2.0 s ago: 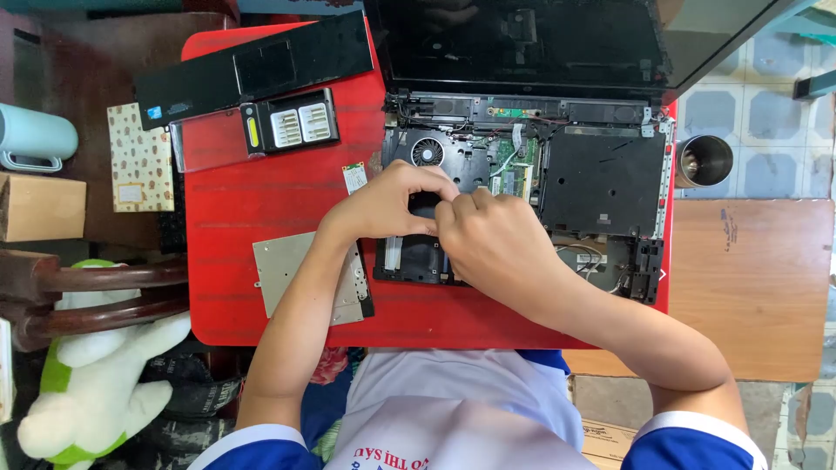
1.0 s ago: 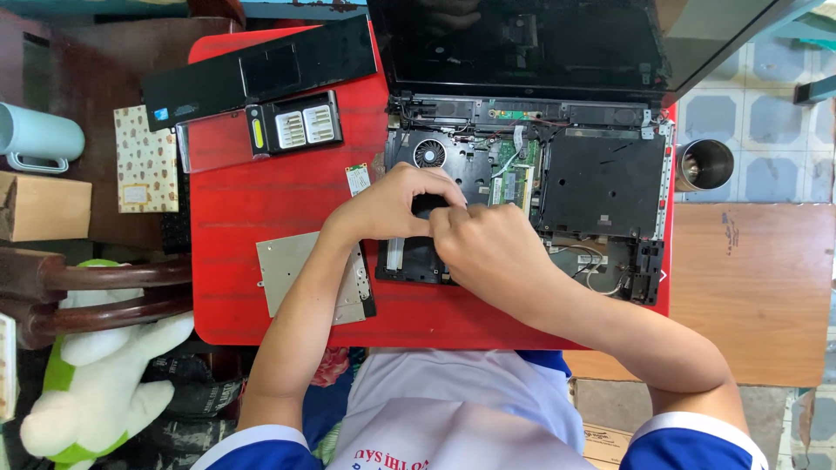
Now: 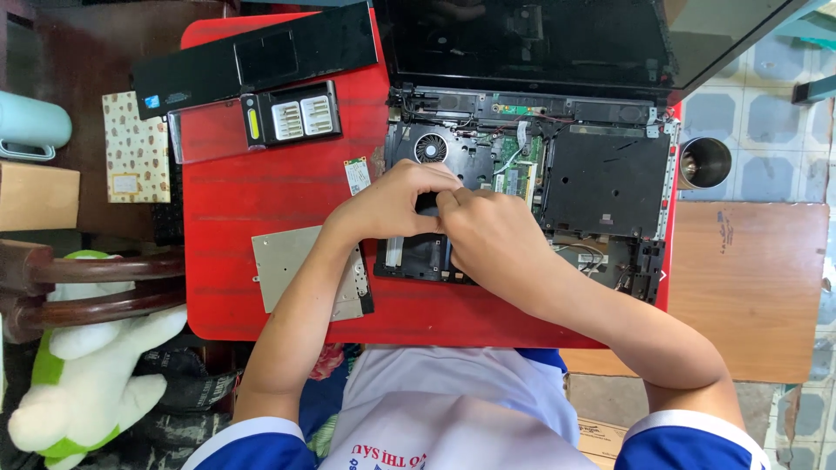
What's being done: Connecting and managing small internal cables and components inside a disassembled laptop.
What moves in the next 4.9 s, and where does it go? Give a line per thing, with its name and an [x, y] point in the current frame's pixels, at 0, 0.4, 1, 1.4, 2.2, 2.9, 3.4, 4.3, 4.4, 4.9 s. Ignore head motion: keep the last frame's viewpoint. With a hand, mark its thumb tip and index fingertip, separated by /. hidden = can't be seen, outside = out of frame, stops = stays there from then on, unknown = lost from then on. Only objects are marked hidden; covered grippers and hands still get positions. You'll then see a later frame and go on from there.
left hand: [456, 228]/[463, 214] [454, 227]/[460, 215] [457, 229]/[460, 215] [456, 230]/[470, 203] [450, 230]/[468, 204] [457, 229]/[472, 204] [452, 226]/[468, 201] [450, 223]/[476, 200] [448, 225]/[476, 198] [450, 230]/[466, 205]
right hand: [466, 218]/[457, 213] [466, 216]/[454, 209] [459, 226]/[457, 219] [452, 210]/[461, 210] [445, 212]/[442, 210] [457, 213]/[459, 222] [453, 212]/[452, 212] [448, 211]/[455, 214] [451, 208]/[459, 212] [450, 216]/[453, 209]

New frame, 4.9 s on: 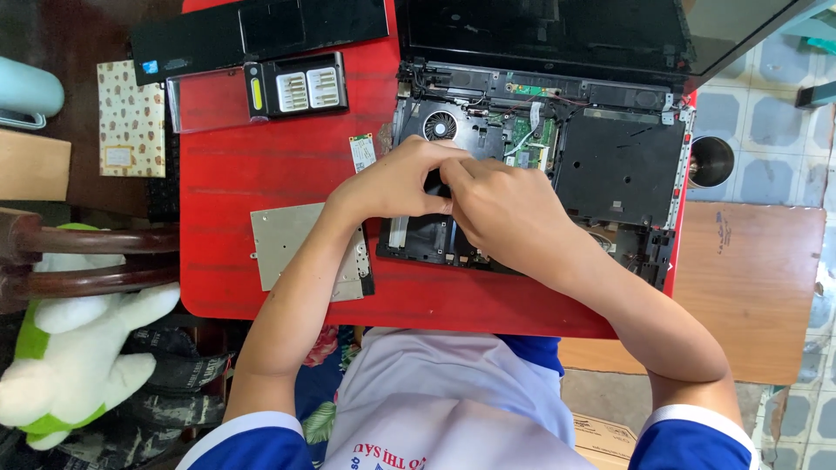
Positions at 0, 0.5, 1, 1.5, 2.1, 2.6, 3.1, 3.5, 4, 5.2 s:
left hand: [458, 210]/[476, 185] [464, 206]/[486, 180] [451, 197]/[467, 189] [470, 202]/[483, 186] [473, 202]/[483, 186] [476, 199]/[489, 184] [464, 189]/[485, 181] [467, 189]/[456, 188] [473, 189]/[465, 193] [473, 195]/[453, 186]
right hand: [460, 195]/[463, 188] [456, 198]/[456, 187] [445, 187]/[453, 182] [596, 369]/[559, 378] [584, 384]/[599, 378] [706, 409]/[674, 381] [471, 160]/[463, 146] [448, 172]/[455, 175] [458, 169]/[462, 176] [453, 183]/[469, 192]

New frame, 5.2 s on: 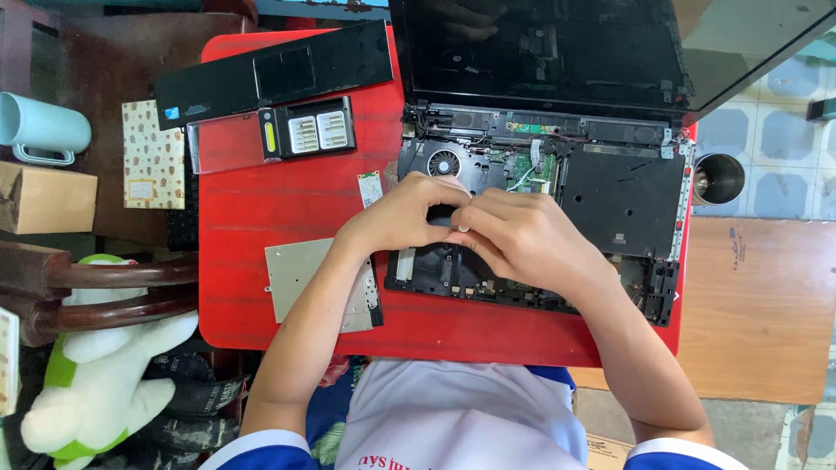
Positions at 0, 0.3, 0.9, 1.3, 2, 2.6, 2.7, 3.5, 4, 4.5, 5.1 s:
small silver-white precision screwdriver: [462, 227] [462, 231] [462, 230] [461, 229] [465, 224] [462, 219] [464, 218] [452, 212] [419, 216] [418, 216] hidden
left hand: [473, 237]/[453, 230] [473, 242]/[454, 231] [474, 240]/[451, 230] [473, 240]/[452, 230] [476, 242]/[452, 230] [475, 244]/[448, 229] [478, 244]/[450, 230] [463, 231]/[445, 221] [430, 238]/[413, 225] stops
right hand: [452, 231]/[467, 238] [452, 232]/[463, 240] [457, 229]/[463, 239] [458, 228]/[463, 235] [458, 228]/[465, 234] [455, 223]/[462, 225] [455, 222]/[466, 226] [440, 221]/[455, 221] [413, 227]/[433, 229] [413, 228]/[432, 227] [427, 219]/[441, 221]

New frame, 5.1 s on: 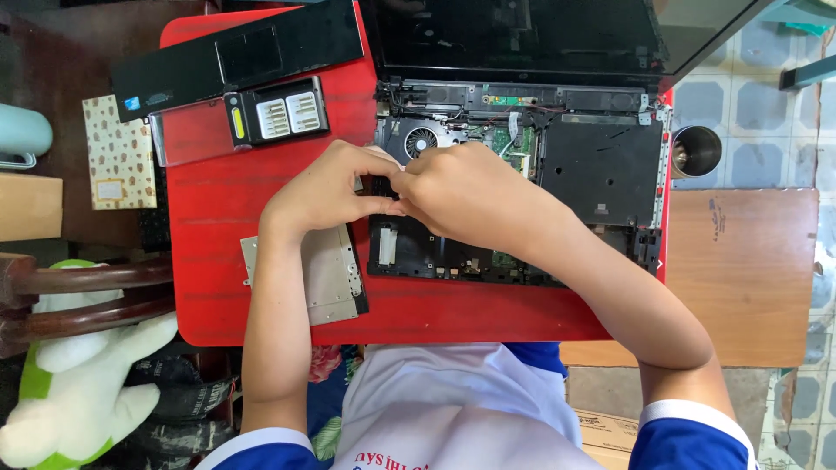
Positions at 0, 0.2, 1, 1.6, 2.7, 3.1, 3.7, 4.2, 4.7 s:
left hand: [407, 218]/[396, 207] [409, 218]/[394, 207] [414, 230]/[403, 207] [412, 218]/[408, 206] [410, 220]/[411, 211] [417, 223]/[401, 219] [417, 218]/[422, 211] [415, 222]/[417, 209] [414, 225]/[410, 213]
right hand: [407, 197]/[421, 199] [402, 199]/[420, 200] [404, 204]/[411, 185] [411, 214]/[422, 216] [421, 201]/[425, 203] [427, 205]/[429, 207] [422, 207]/[424, 214] [417, 200]/[421, 205] [397, 213]/[423, 216]

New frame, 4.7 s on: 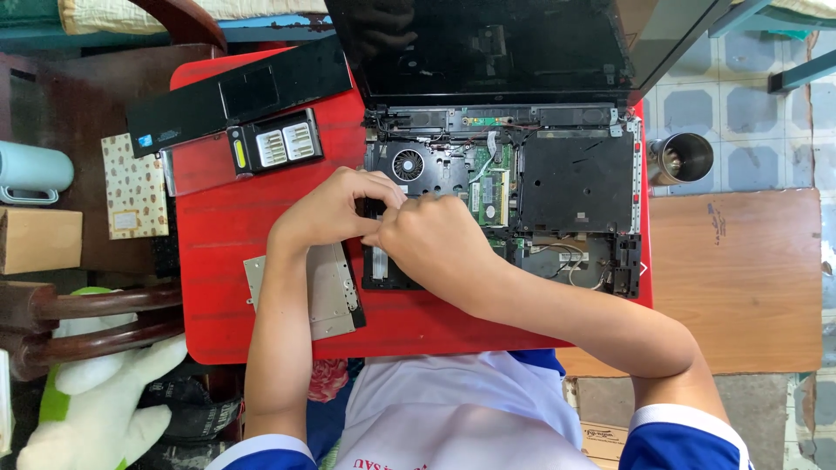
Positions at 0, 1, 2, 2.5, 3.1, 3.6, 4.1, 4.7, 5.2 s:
right hand: [385, 226]/[410, 228] [399, 225]/[405, 225] [403, 220]/[407, 220] [402, 212]/[411, 220] [396, 231]/[403, 231] [399, 217]/[400, 219] [399, 225]/[402, 221] [386, 225]/[397, 220] [405, 223]/[406, 227]

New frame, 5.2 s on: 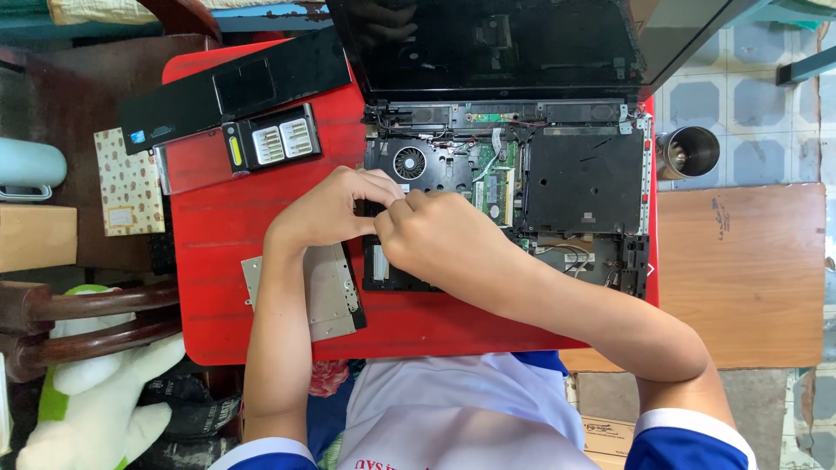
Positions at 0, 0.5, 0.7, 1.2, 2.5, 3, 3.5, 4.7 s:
left hand: [405, 232]/[405, 227] [394, 230]/[413, 211] [394, 230]/[413, 210] [404, 246]/[408, 218] [390, 237]/[412, 210] [398, 238]/[410, 211] [400, 235]/[409, 224] [395, 231]/[411, 214]

